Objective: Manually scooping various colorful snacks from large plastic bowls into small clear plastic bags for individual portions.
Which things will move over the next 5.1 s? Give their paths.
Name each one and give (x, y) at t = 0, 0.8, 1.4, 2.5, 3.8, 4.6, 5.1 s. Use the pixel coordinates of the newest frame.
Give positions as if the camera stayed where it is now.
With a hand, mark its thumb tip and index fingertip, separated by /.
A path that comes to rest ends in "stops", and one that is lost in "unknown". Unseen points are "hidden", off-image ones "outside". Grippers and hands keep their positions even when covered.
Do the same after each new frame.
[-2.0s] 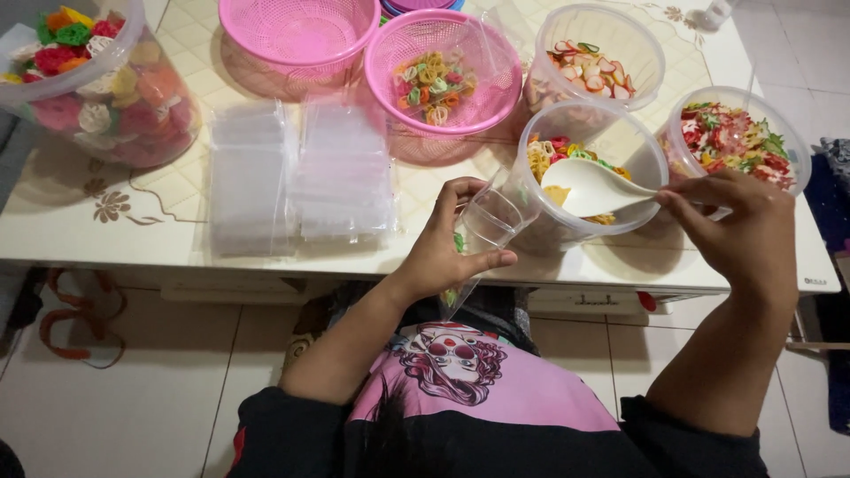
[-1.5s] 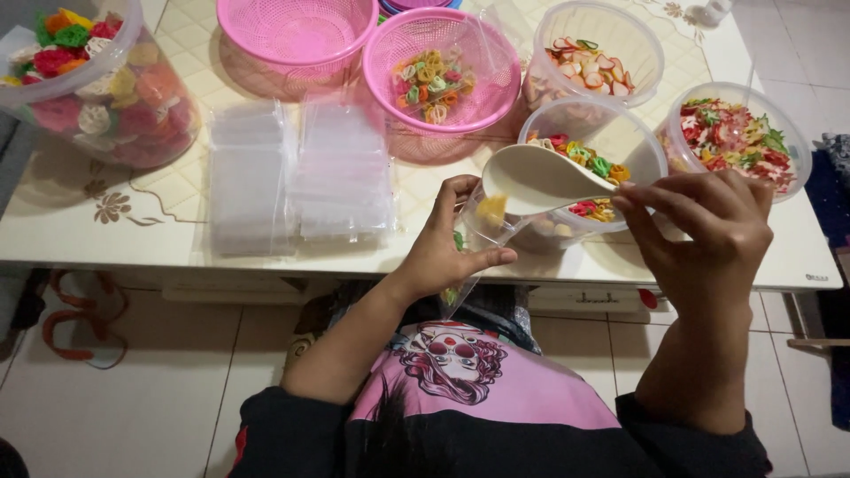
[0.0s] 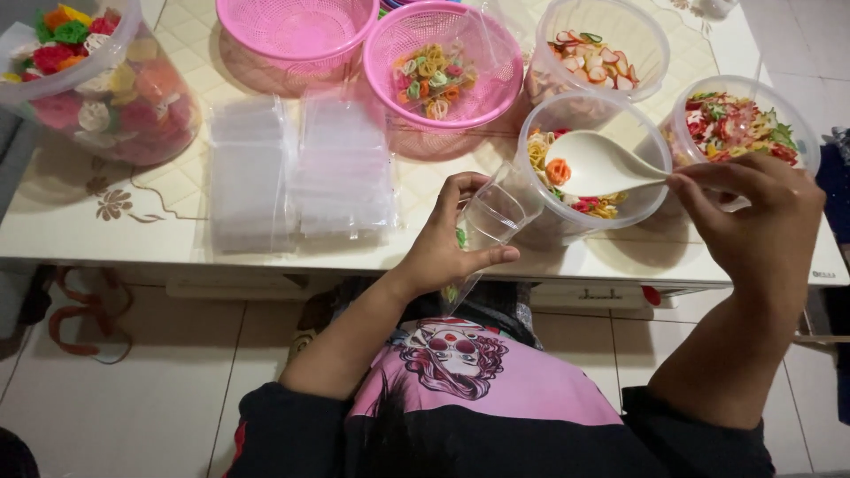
white plastic serving spoon: (624, 169) (598, 175) (606, 173) (616, 149) (619, 156) (602, 181) (602, 181)
small clear bag of colorful snacks: (481, 238) (481, 237) (478, 238) (479, 238) (479, 237) (449, 236) (497, 211)
left hand: (514, 254)/(487, 184) (513, 252)/(486, 183) (510, 253)/(484, 183) (512, 254)/(483, 184) (511, 252)/(484, 182) (388, 211)/(449, 135) (427, 210)/(473, 124)
right hand: (670, 175)/(684, 176) (628, 170)/(628, 187) (641, 182)/(653, 180) (657, 164)/(677, 169) (662, 171)/(674, 171) (581, 226)/(592, 194) (494, 276)/(497, 255)

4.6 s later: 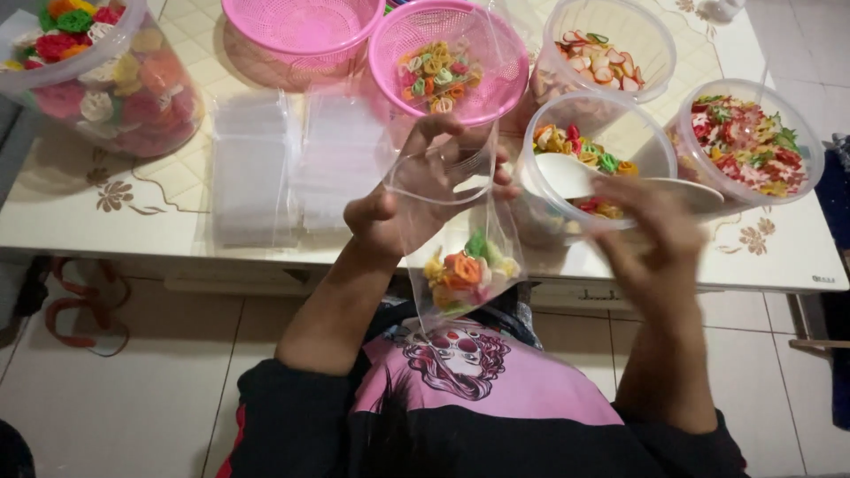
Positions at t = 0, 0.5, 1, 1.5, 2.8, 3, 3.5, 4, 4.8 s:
small clear bag of colorful snacks: (456, 232) (502, 208) (518, 194) (513, 197) (503, 207) (511, 206) (518, 204) (498, 212) (504, 212)
left hand: (395, 207)/(457, 131) (434, 206)/(480, 120) (511, 243)/(489, 216) (500, 222)/(480, 219) (502, 231)/(489, 221) (500, 235)/(496, 219) (502, 235)/(502, 212) (499, 224)/(472, 234) (497, 229)/(490, 213)
right hand: (587, 225)/(598, 193) (497, 274)/(500, 253) (508, 235)/(524, 211) (516, 227)/(523, 221) (507, 241)/(519, 223) (510, 242)/(522, 212) (510, 239)/(525, 215) (498, 243)/(503, 218) (501, 245)/(507, 216)

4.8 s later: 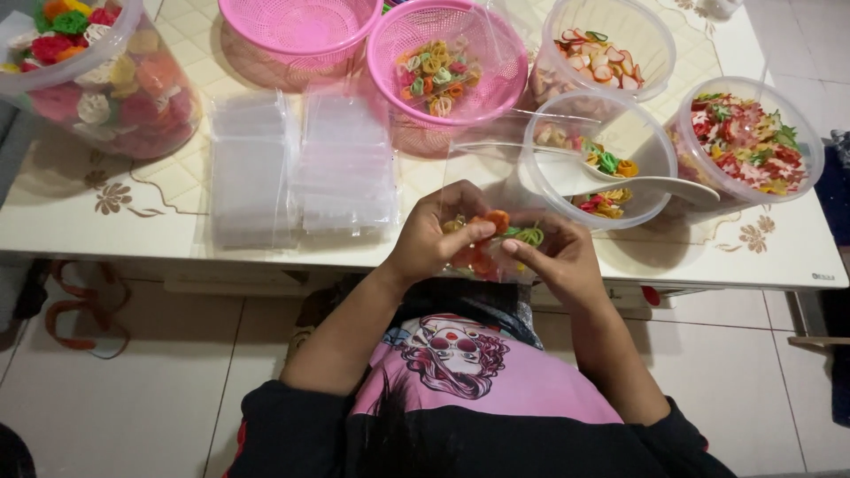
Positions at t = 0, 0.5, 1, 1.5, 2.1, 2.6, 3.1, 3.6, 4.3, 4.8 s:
white plastic serving spoon: (608, 179) (608, 179) (608, 179) (608, 179) (583, 155) (624, 140) (610, 140) (611, 144) (602, 154) (629, 158)
small clear bag of colorful snacks: (502, 212) (509, 198) (470, 229) (457, 229) (460, 232) (462, 234) (465, 240) stops
left hand: (496, 230)/(488, 213) (507, 241)/(491, 214) (442, 204)/(488, 147) (466, 216)/(474, 175) (477, 224)/(485, 187) (483, 226)/(490, 193) (493, 241)/(504, 195) (491, 239)/(501, 203) stops
right hand: (500, 245)/(506, 217) (507, 228)/(516, 205) (491, 271)/(500, 255) (603, 212)/(602, 202) (620, 172)/(602, 155) (672, 160)/(674, 153) (663, 144)/(661, 166) (654, 151)/(641, 140) (641, 161)/(640, 150) (684, 178)/(682, 163)

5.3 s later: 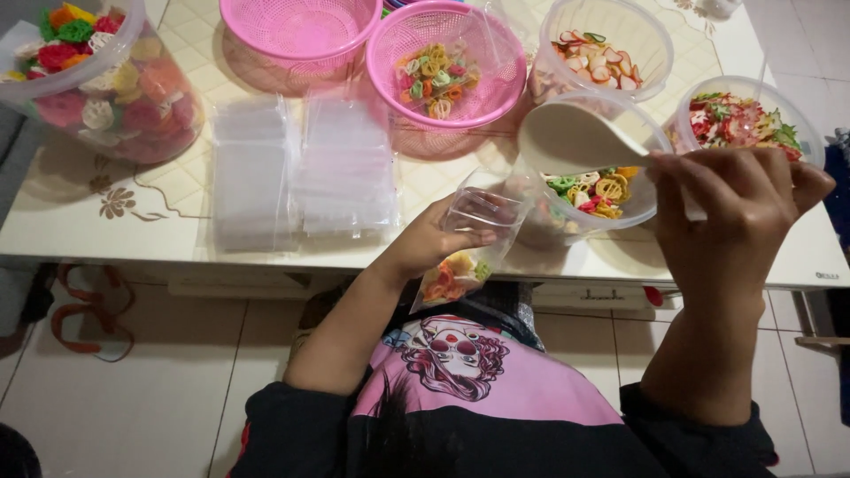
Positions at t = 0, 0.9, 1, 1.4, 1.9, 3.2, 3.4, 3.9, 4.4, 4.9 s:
white plastic serving spoon: (608, 149) (614, 175) stops
small clear bag of colorful snacks: (466, 243) (467, 244) (473, 242) (500, 198) (507, 203) (509, 215) (504, 214) (500, 214) (491, 210) (490, 214)
left hand: (495, 242)/(504, 198) (476, 209)/(499, 178) (480, 232)/(491, 176) (483, 258)/(473, 231) (492, 247)/(475, 233) (511, 258)/(500, 236) (505, 250)/(491, 232) (506, 254)/(497, 234) (500, 247)/(495, 221) (500, 248)/(495, 223)
right hand: (653, 149)/(655, 167) (475, 298)/(475, 260) (473, 290)/(477, 256) (487, 255)/(497, 232) (500, 249)/(507, 228) (506, 258)/(522, 242) (504, 263)/(516, 233) (509, 252)/(517, 235) (511, 255)/(526, 238) (508, 246)/(520, 229)

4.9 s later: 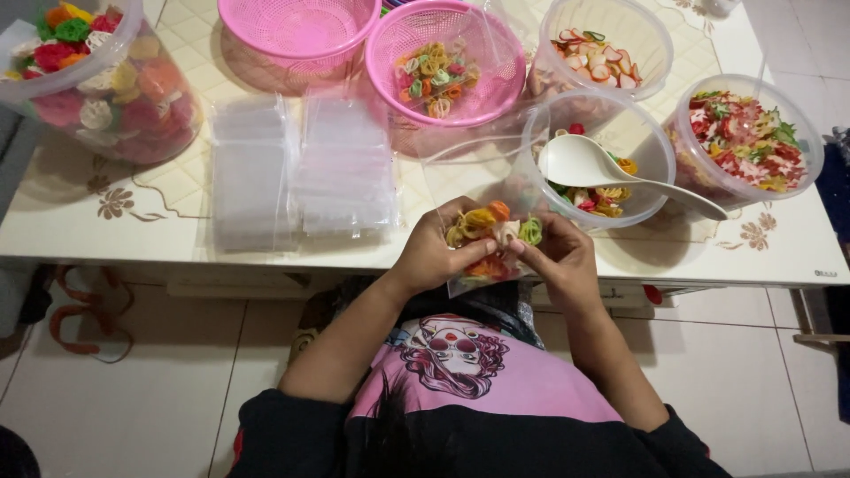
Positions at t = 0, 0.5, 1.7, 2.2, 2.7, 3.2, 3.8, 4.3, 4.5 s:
small clear bag of colorful snacks: (489, 212) (497, 209) (499, 201) (497, 194) stops
left hand: (499, 246)/(494, 221) (508, 250)/(499, 214) (496, 223)/(487, 244) (498, 263)/(492, 211) (504, 251)/(489, 212) (492, 237)/(483, 211) (497, 244)/(490, 213) stops
right hand: (507, 245)/(519, 227) (515, 244)/(532, 219) (513, 237)/(530, 212) (511, 242)/(525, 213) (492, 245)/(508, 219) (494, 241)/(506, 225) (496, 238)/(511, 233) stops

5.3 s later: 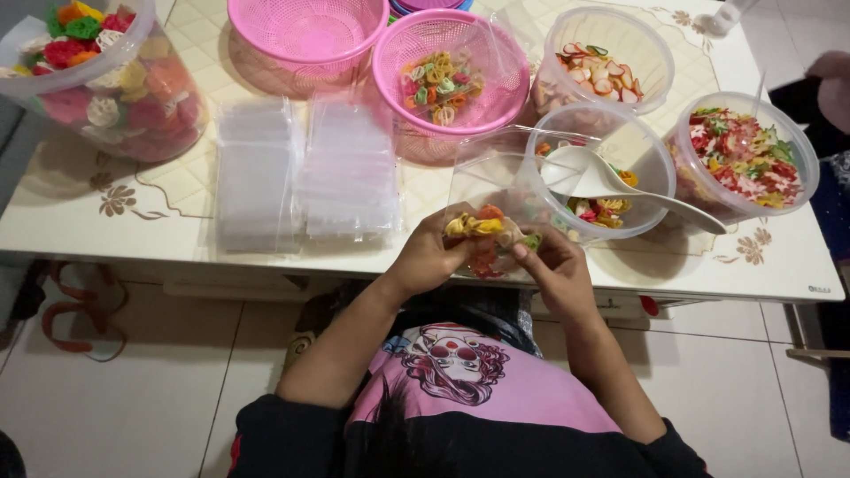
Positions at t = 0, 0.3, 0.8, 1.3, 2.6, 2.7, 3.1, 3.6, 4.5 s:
white plastic serving spoon: (615, 185) (615, 185) (615, 185) (615, 185) (610, 155) (595, 155) (577, 151) (585, 158) (578, 171)
small clear bag of colorful snacks: (502, 212) (504, 216) (498, 223) (475, 253) (463, 259) (464, 260) (463, 261) (459, 260) (463, 267)
left hand: (496, 239)/(492, 228) (504, 236)/(493, 232) (501, 234)/(503, 236) (472, 220)/(495, 200) (468, 220)/(484, 214) (469, 221)/(485, 215) (470, 223)/(484, 217) (466, 223)/(480, 219) (481, 239)/(491, 230)
right hand: (511, 247)/(512, 231) (511, 245)/(516, 245) (508, 244)/(513, 240) (478, 275)/(486, 265) (668, 153)/(642, 151) (648, 170)/(628, 156) (628, 159)/(613, 163) (640, 155)/(614, 154) (638, 172)/(639, 180)

